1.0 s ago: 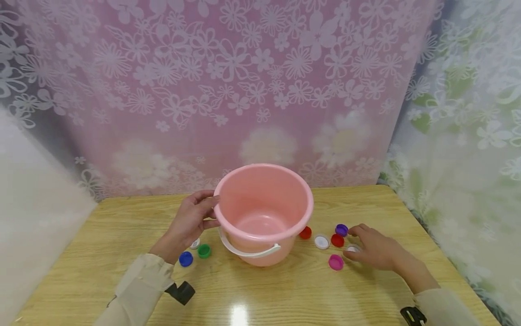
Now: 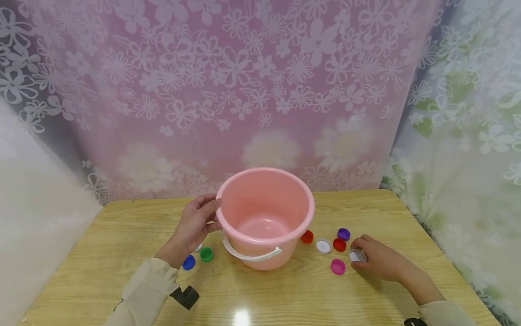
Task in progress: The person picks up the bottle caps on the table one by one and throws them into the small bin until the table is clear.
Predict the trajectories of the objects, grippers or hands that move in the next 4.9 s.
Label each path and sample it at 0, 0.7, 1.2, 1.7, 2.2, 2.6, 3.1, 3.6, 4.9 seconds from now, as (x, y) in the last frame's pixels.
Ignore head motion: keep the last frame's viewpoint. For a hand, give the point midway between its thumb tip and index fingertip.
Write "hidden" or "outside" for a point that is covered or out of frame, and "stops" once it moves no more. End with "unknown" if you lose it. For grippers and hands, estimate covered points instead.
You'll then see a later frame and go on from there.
white bottle cap: (357, 256) (360, 224) (351, 187) (338, 170) (310, 169) (288, 178) (272, 188) (265, 194) (262, 223)
right hand: (355, 257) (357, 224) (351, 187) (339, 172) (310, 171) (287, 178) (273, 189) (265, 194) (265, 205)

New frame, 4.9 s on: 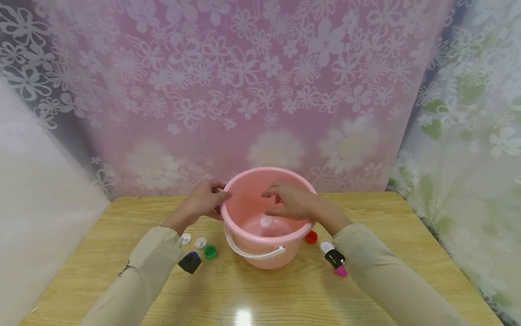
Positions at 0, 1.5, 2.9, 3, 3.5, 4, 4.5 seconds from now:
white bottle cap: (266, 222) (274, 235) stops
purple bottle cap: (348, 235) (348, 235) (350, 235) (351, 235) (357, 219) (366, 183) (343, 163)
right hand: (269, 204) (350, 213) (348, 237) (349, 237) (356, 221) (365, 185) (343, 167)

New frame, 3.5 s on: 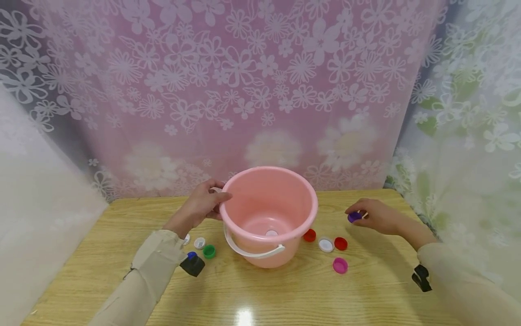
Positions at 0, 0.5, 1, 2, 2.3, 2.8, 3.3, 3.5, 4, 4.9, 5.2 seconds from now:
purple bottle cap: (354, 216) (363, 180) (340, 161) (273, 171) (260, 183) (260, 190) (262, 194) (263, 195) hidden hidden hidden
right hand: (354, 218) (362, 183) (340, 165) (273, 177) (261, 188) (262, 196) (264, 201) (264, 202) (270, 198) (332, 190) (345, 206)

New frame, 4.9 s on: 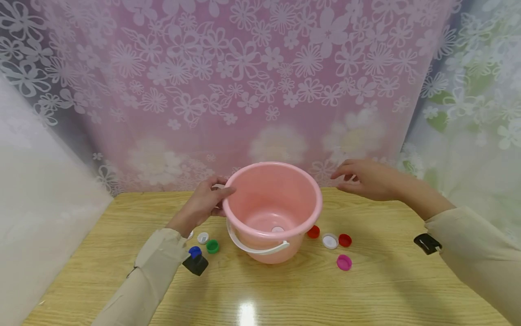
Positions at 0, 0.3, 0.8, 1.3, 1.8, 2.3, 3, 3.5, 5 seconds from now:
red bottle cap: (345, 240) (345, 240) (345, 240) (345, 240) (345, 240) (345, 238) (346, 236) (346, 237) (339, 170)
right hand: (338, 186) (350, 203) (353, 233) (350, 239) (347, 244) (346, 242) (346, 240) (345, 240) (339, 176)

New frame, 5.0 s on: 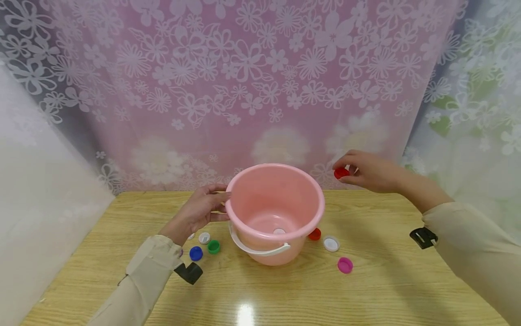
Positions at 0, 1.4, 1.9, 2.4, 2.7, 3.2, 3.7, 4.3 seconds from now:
red bottle cap: (342, 173) (278, 185) (273, 198) (274, 202) (274, 204) (254, 227) stops
right hand: (342, 179) (280, 191) (276, 205) (276, 208) (276, 208) (278, 199) (294, 185) (323, 173)

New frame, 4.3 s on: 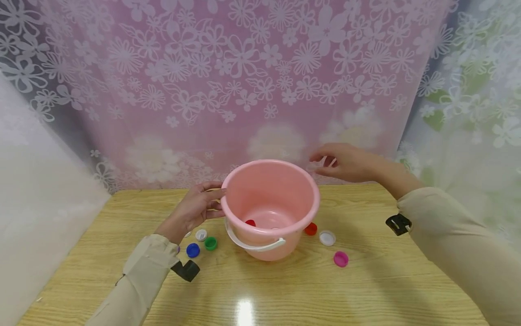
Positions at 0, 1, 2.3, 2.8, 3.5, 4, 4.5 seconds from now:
right hand: (317, 168) (328, 211) (336, 249) (341, 261) (339, 261) (340, 265) (345, 261)

